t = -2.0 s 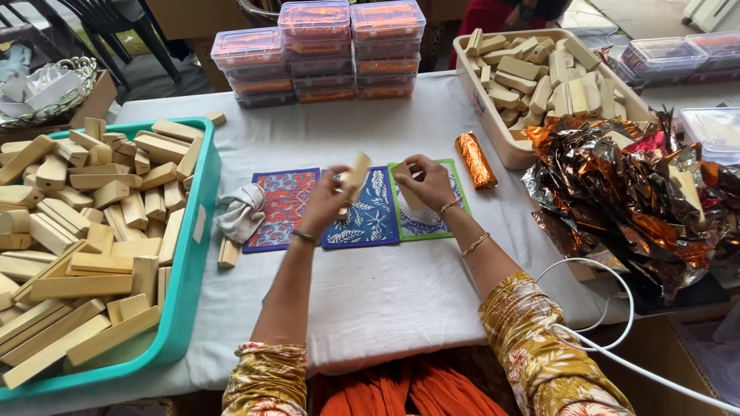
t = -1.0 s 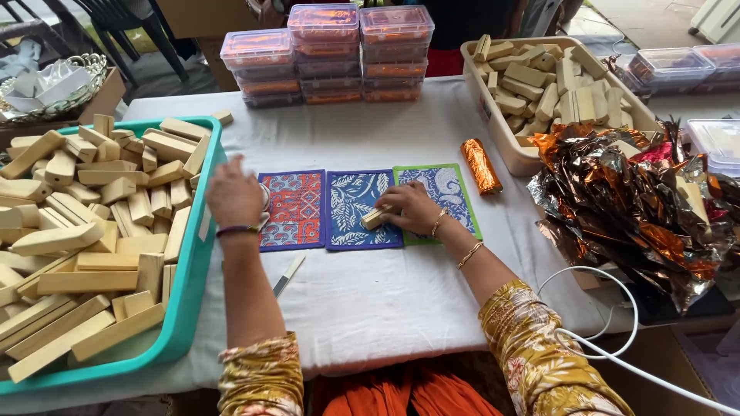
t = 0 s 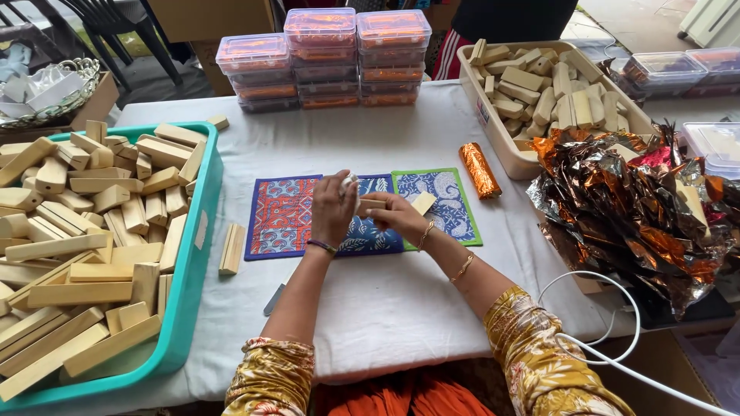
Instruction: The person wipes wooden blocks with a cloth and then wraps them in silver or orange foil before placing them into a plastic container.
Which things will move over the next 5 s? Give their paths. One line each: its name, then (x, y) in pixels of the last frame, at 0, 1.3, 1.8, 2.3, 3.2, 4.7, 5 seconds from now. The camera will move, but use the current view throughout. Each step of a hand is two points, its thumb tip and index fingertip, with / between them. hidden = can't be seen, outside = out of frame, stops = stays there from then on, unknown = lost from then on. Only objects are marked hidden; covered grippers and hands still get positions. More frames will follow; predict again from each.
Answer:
white cloth: (349, 185) (361, 198) (368, 196) (368, 200) (373, 207) (333, 179) (373, 195)
wooden block: (370, 206) (348, 213) (328, 226) (310, 232) hidden (340, 207) (335, 212)
left hand: (354, 183)/(347, 171) (374, 200)/(356, 201) (379, 203)/(361, 201) (378, 211)/(368, 192) (381, 202)/(362, 188) (350, 187)/(338, 186) (374, 202)/(367, 189)
right hand: (366, 211)/(356, 204) (438, 378)/(347, 373) unknown

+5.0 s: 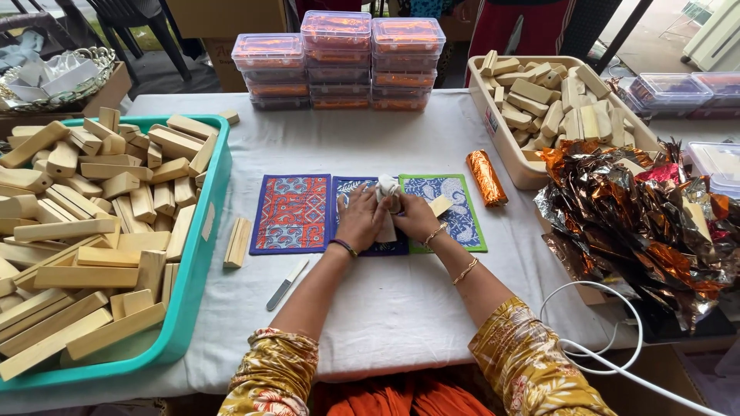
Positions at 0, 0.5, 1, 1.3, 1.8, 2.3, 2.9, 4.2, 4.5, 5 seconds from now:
white cloth: (386, 194) (394, 190) (363, 188) (379, 191) (375, 208) (348, 178) (365, 212) (325, 169) (309, 161) (324, 172)
wooden block: (370, 201) (356, 194) hidden hidden hidden (364, 202) (381, 190) (358, 197) (360, 208) (373, 203)
wooden block: (438, 207) (438, 207) (438, 207) (438, 207) (438, 207) (438, 207) (438, 207) (438, 207) (438, 207) (417, 179)
left hand: (387, 201)/(381, 188) (396, 210)/(380, 182) (373, 216)/(362, 209) (393, 220)/(389, 184) (385, 219)/(383, 208) (358, 181)/(359, 178) (380, 205)/(377, 203) (344, 174)/(349, 171) (329, 185)/(297, 153) (338, 179)/(334, 184)
right hand: (387, 216)/(391, 201) (395, 217)/(398, 213) (383, 215)/(386, 205) (392, 222)/(389, 213) (385, 213)/(379, 202) (371, 217)/(371, 214) (389, 196)/(387, 175) (360, 217)/(374, 207) (369, 218)/(386, 213) (421, 198)/(419, 191)

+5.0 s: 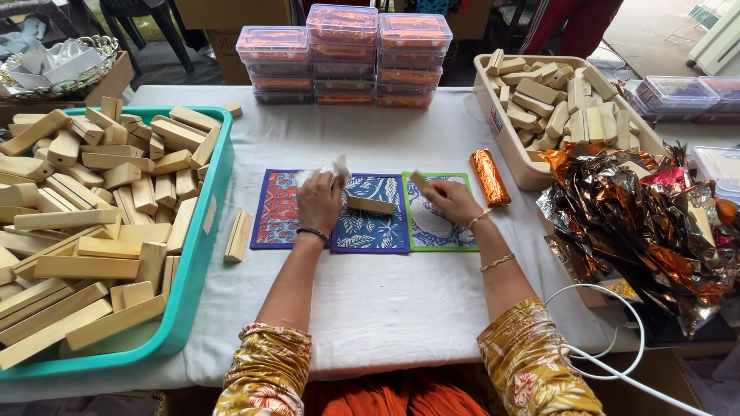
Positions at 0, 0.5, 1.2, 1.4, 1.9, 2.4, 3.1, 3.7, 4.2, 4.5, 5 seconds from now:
white cloth: (327, 173) (359, 194) (355, 193) (347, 204) (348, 198) (367, 222) (351, 204) (336, 167) (353, 186) (380, 187) (369, 199)
wooden block: (424, 186) (388, 201) (388, 202) (392, 200) (378, 188) (385, 199) (361, 183) (372, 200) (381, 207) (415, 195) (403, 196)
left hand: (341, 182)/(336, 186) (386, 213)/(371, 198) (378, 206)/(369, 197) (385, 211)/(377, 202) (374, 185)/(362, 180) (385, 188)/(391, 197) (372, 179)/(371, 179) (361, 179)/(345, 161) (383, 198)/(370, 188) (402, 216)/(403, 181) (389, 219)/(400, 192)
right hand: (425, 203)/(422, 195) (385, 212)/(384, 208) (392, 201)/(396, 193) (386, 207)/(386, 197) (392, 194)/(394, 181) (376, 231)/(385, 170) (368, 216)/(378, 206) (369, 212)/(365, 201) (387, 192)/(383, 206) (420, 178)/(413, 189) (410, 183)/(401, 198)

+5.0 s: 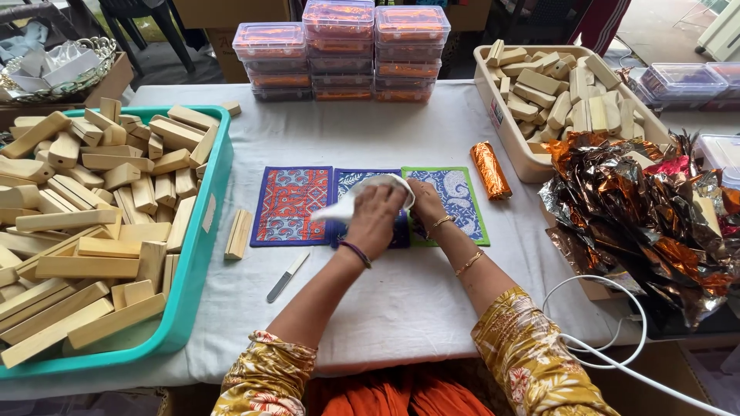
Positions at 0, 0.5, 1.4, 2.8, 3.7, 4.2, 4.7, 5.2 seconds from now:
white cloth: (368, 194) (370, 229) (378, 226) (357, 210) (380, 214) (373, 219) (376, 197) (364, 206)
wooden block: (402, 191) (388, 192) (391, 176) (397, 193) (409, 205) (396, 194) stops
left hand: (387, 214)/(399, 187) (396, 205)/(383, 206) (390, 189)/(386, 198) (353, 169)/(350, 179) (391, 200)/(389, 197) (387, 215)/(383, 207) (378, 182)/(377, 183) (376, 197)/(373, 192)
right hand: (409, 177)/(401, 193) (393, 186)/(386, 192) (387, 207)/(398, 164) (392, 208)/(397, 182) (396, 215)/(393, 192) (400, 211)/(400, 191) (381, 224)/(382, 212) (385, 214)/(385, 190)

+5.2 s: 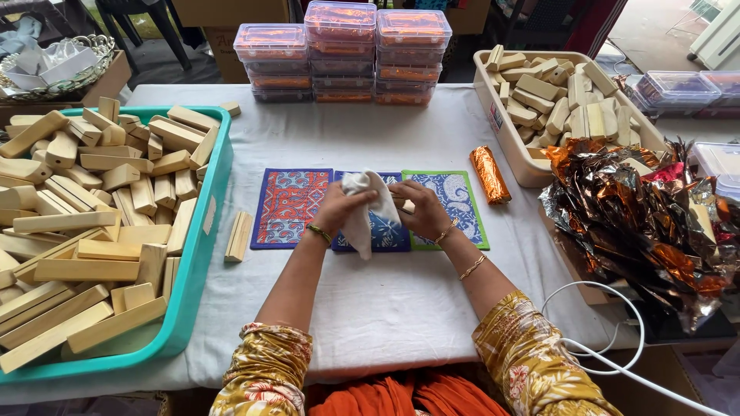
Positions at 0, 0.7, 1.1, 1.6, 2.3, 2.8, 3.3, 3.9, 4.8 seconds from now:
white cloth: (364, 206) (373, 195) (368, 195) (399, 189) (383, 196) (355, 183) (361, 199) (377, 195) (375, 205)
wooden block: (399, 192) (387, 212) (391, 207) (375, 176) (400, 192) (371, 198) (388, 181) (384, 210) (387, 202)
left hand: (376, 197)/(373, 192) (384, 203)/(387, 199) (376, 212)/(375, 206) (406, 222)/(395, 182) (388, 208)/(379, 197) (364, 175)/(364, 173) (375, 193)/(374, 186) (390, 193)/(390, 190) (386, 188)/(386, 175)
right hand: (385, 213)/(385, 190) (377, 224)/(385, 195) (387, 220)/(385, 189) (408, 184)/(403, 183) (403, 195)/(394, 185) (379, 219)/(378, 207) (386, 215)/(393, 173) (384, 214)/(397, 173) (386, 216)/(390, 177)

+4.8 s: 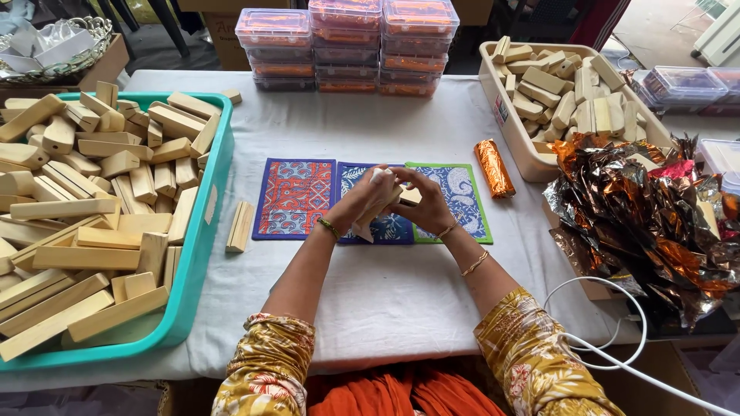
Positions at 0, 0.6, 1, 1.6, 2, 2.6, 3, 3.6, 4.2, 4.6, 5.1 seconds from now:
white cloth: (373, 199) (379, 205) (376, 211) (365, 182) (378, 175) (373, 196) (374, 200) (363, 202) (357, 180) (410, 186) (384, 204)
wooden block: (386, 196) (391, 193) (384, 191) (383, 193) (385, 196) (386, 193) (387, 194) (391, 189) (398, 172) (397, 169) (394, 183)
left hand: (385, 182)/(385, 169) (397, 203)/(395, 207) (393, 203)/(392, 212) (370, 166)/(378, 178) (381, 178)/(389, 171) (391, 189)/(391, 195) (382, 182)/(385, 196) (378, 180)/(381, 195) (340, 161)/(359, 159) (417, 197)/(410, 171) (381, 173)/(387, 187)
right hand: (385, 210)/(390, 171) (383, 219)/(384, 174) (385, 218)/(390, 180) (372, 212)/(382, 195) (373, 222)/(384, 171) (388, 211)/(384, 175) (386, 208)/(384, 176) (399, 190)/(401, 172) (393, 188)/(395, 166) (400, 189)/(421, 155) (388, 195)/(393, 169)

